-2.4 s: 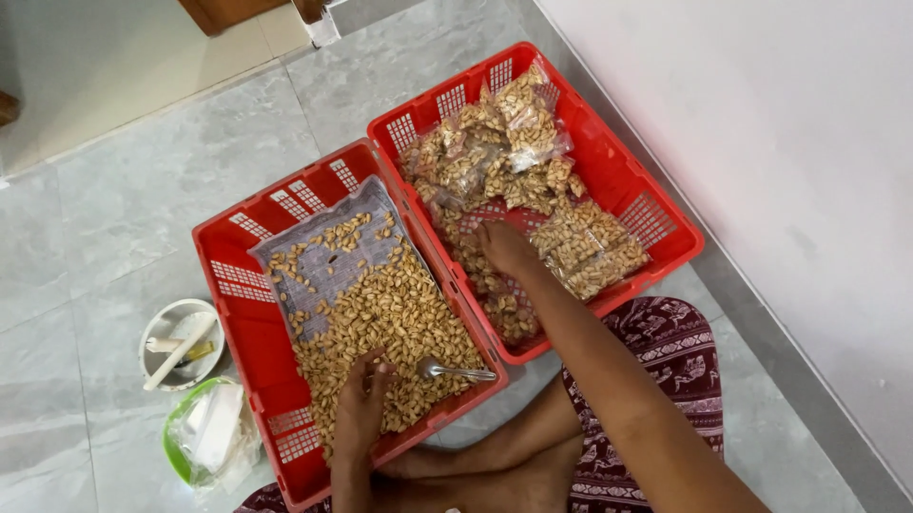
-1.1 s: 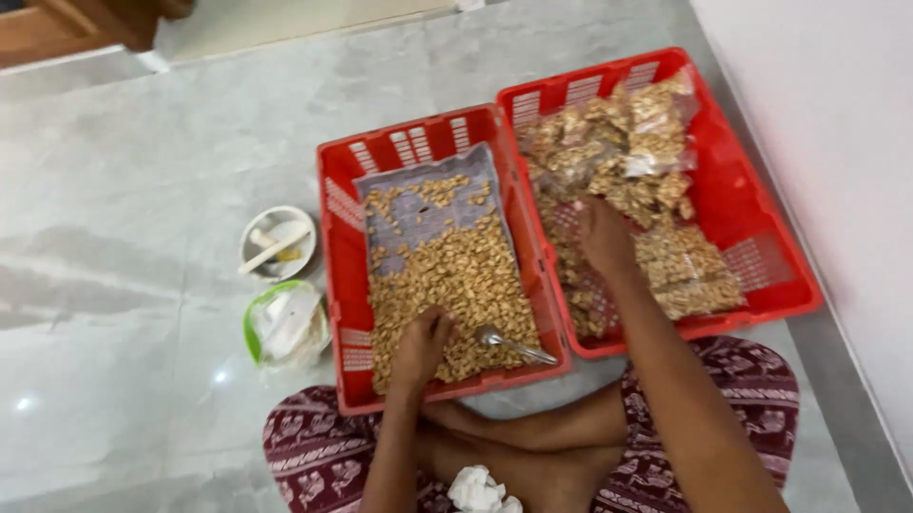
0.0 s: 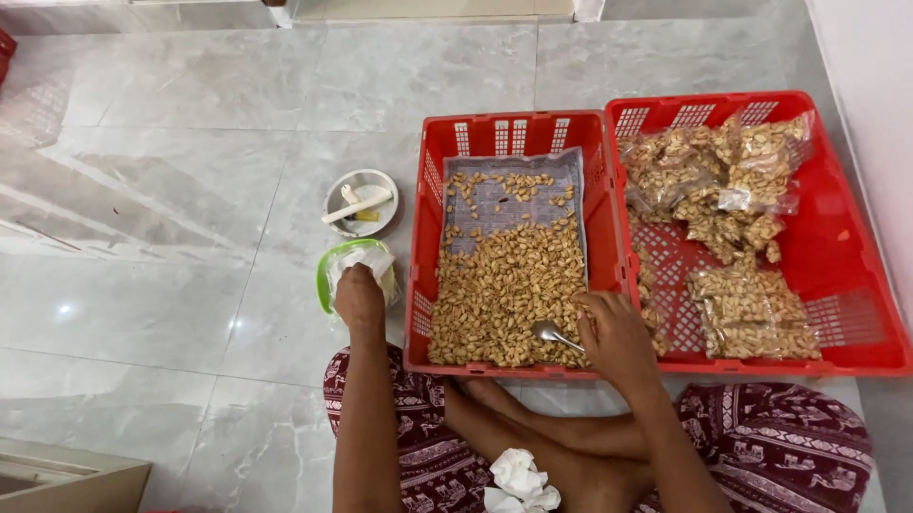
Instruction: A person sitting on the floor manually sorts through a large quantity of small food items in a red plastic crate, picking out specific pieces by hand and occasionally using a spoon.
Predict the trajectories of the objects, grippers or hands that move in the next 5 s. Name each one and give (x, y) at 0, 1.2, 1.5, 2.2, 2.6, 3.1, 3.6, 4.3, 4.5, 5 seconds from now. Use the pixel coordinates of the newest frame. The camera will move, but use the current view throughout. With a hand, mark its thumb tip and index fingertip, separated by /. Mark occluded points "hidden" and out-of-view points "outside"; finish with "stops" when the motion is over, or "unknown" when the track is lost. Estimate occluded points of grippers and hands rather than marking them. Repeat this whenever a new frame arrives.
small clear plastic bag: (359, 264) (516, 302) (533, 307) (541, 314) (543, 316) (542, 321) (541, 322) (549, 318) (547, 318) (541, 317)
left hand: (368, 278)/(369, 280) (521, 303)/(526, 297) (526, 304)/(530, 297) (533, 317)/(538, 309) (538, 326)/(543, 320) (536, 325)/(538, 315) (536, 330)/(542, 311) (546, 333)/(549, 296) (542, 332)/(548, 299) (551, 335)/(553, 304)
right hand: (583, 318)/(575, 302) (591, 317)/(582, 304) (555, 318)/(550, 303) (548, 319)/(548, 315) (550, 317)/(550, 313) (551, 322)/(546, 316) (548, 327)/(546, 320) (554, 325)/(553, 324) (553, 325)/(548, 319) (552, 323)/(547, 317)

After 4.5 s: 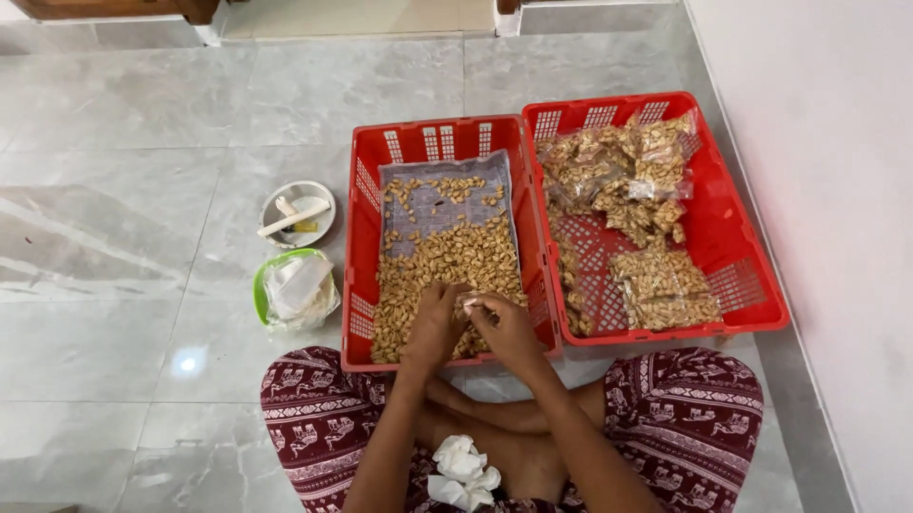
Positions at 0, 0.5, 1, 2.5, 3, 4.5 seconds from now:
metal spoon: hidden hidden hidden (489, 249) (480, 300) (498, 293)
small clear plastic bag: (466, 305) (463, 306) (458, 310) (444, 304) (446, 306) (449, 311)
right hand: (469, 308)/(465, 304) (470, 309)/(467, 305) (463, 309)/(465, 302) (511, 281)/(504, 260) (489, 313)/(489, 304) (520, 307)/(516, 293)

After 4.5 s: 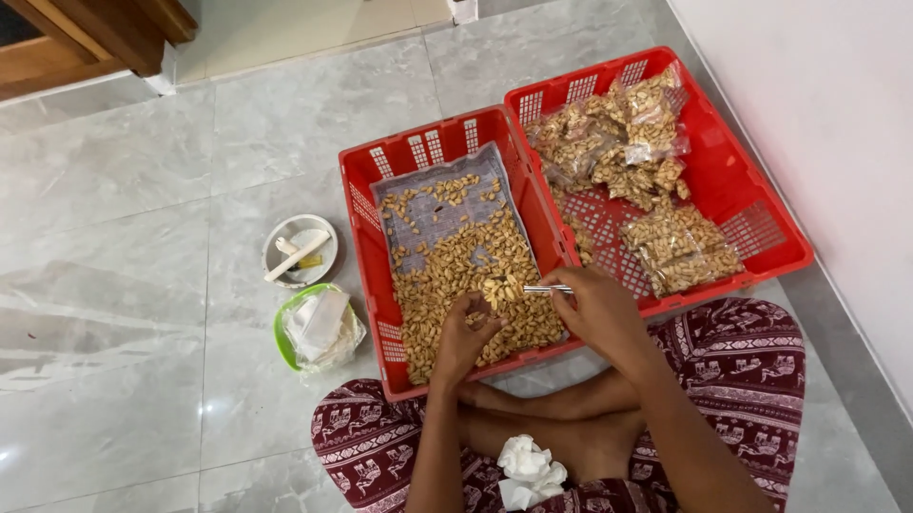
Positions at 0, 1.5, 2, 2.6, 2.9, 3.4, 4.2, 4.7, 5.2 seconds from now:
metal spoon: (532, 289) (508, 282) (500, 288) (534, 246) (501, 287) (509, 298) (532, 256) (507, 243) (490, 275)
small clear plastic bag: (481, 315) (494, 312) (490, 315) (470, 304) (466, 303) (465, 305) (479, 310) (487, 309) (486, 314)
left hand: (505, 321)/(487, 302) (506, 320)/(500, 289) (514, 325)/(507, 299) (483, 305)/(480, 290) (476, 303)/(473, 281) (473, 302)/(473, 281) (488, 317)/(488, 297) (505, 324)/(497, 305) (517, 317)/(490, 321)
right hand: (556, 299)/(548, 284) (516, 271)/(500, 265) (511, 272)/(494, 265) (565, 230)/(554, 228) (511, 275)/(511, 280) (514, 290)/(508, 297) (555, 229)/(544, 229) (523, 220)/(511, 222) (506, 245)/(493, 252)

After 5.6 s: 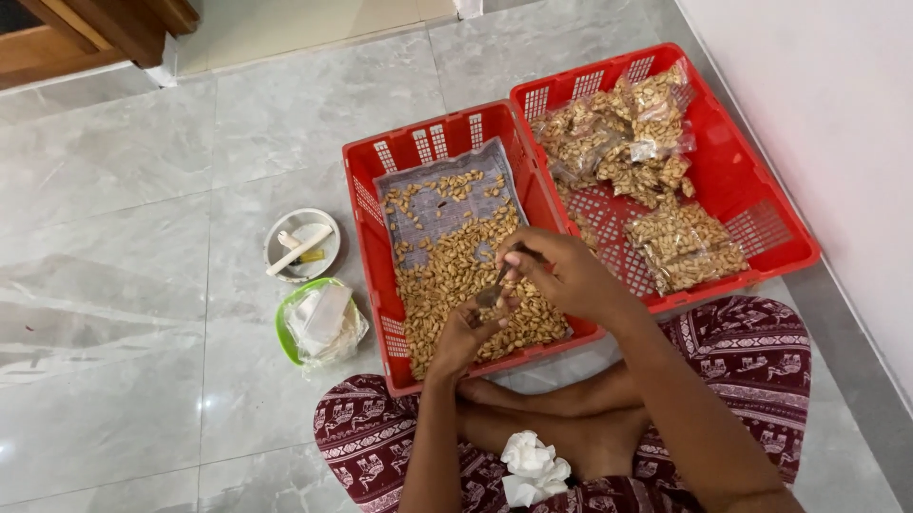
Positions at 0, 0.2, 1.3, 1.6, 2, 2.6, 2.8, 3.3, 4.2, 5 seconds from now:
small clear plastic bag: (494, 312) (492, 312) (479, 293) (487, 292) (479, 291) (488, 291) (486, 292) (490, 291) (486, 300) (488, 301)
left hand: (517, 317)/(511, 295) (518, 322)/(511, 292) (483, 295)/(477, 278) (485, 296)/(487, 283) (481, 296)/(477, 292) (488, 297)/(486, 297) (490, 300)/(489, 304) (488, 302)/(485, 302) (478, 294)/(480, 290) (479, 297)/(479, 299)
right hand: (514, 251)/(500, 259) (514, 257)/(504, 267) (519, 349)/(519, 337) (503, 305)/(503, 282) (489, 297)/(486, 291) (497, 297)/(496, 299) (492, 296)/(498, 303) (496, 298)/(499, 304) (486, 298)/(486, 302) (492, 289)/(491, 293)

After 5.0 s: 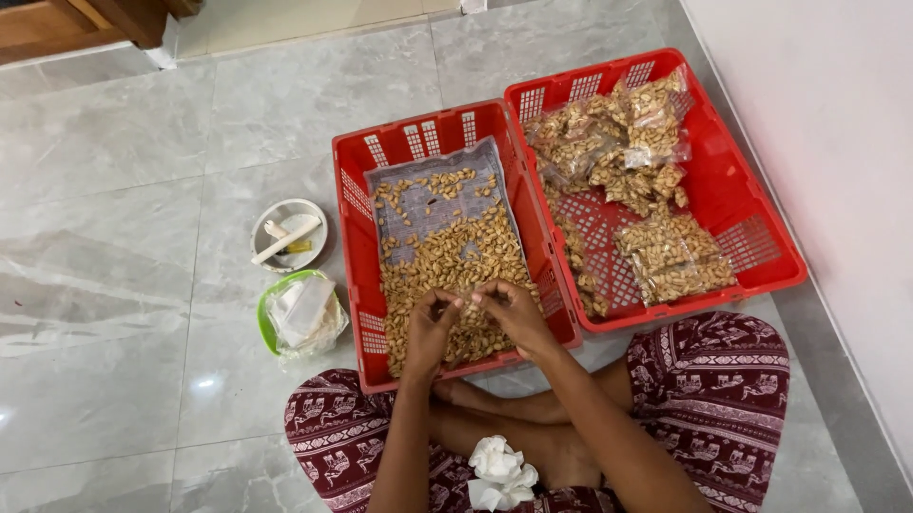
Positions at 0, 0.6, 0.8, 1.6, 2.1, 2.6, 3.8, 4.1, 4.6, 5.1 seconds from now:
right hand: (473, 297)/(472, 301) (474, 302)/(477, 289) (474, 301)/(477, 287) (474, 318)/(467, 291) (470, 315)/(462, 310) (462, 320)/(462, 304) (469, 304)/(472, 288) stops

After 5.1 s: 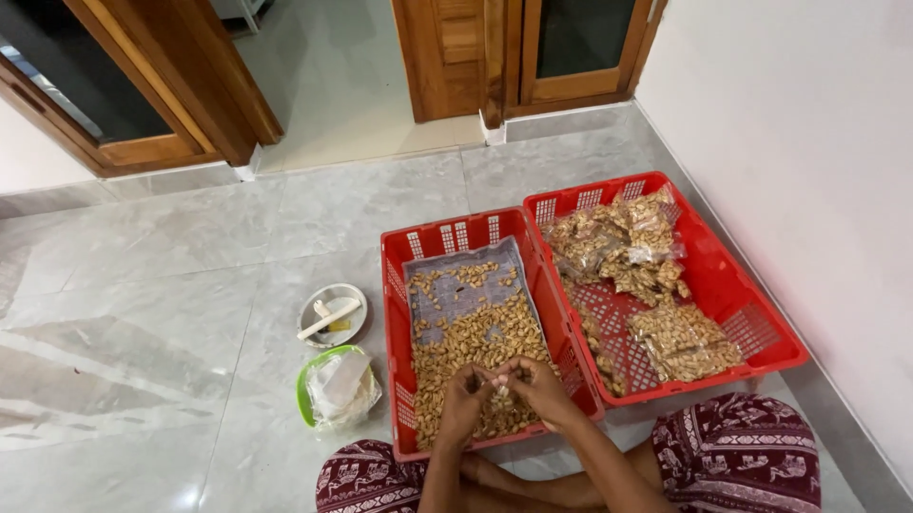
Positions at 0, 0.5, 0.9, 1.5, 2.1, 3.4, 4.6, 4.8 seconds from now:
left hand: (498, 382)/(492, 384) (490, 377)/(492, 373) (495, 381)/(495, 374) (495, 375)/(490, 364) (493, 371)/(483, 366) (487, 373)/(483, 380) stops
right hand: (499, 380)/(497, 377) (499, 375)/(498, 374) (496, 379)/(498, 374) (497, 375)/(500, 377) (497, 391)/(494, 353) (486, 396)/(492, 405) (486, 400)/(511, 411) (487, 398)/(506, 413)

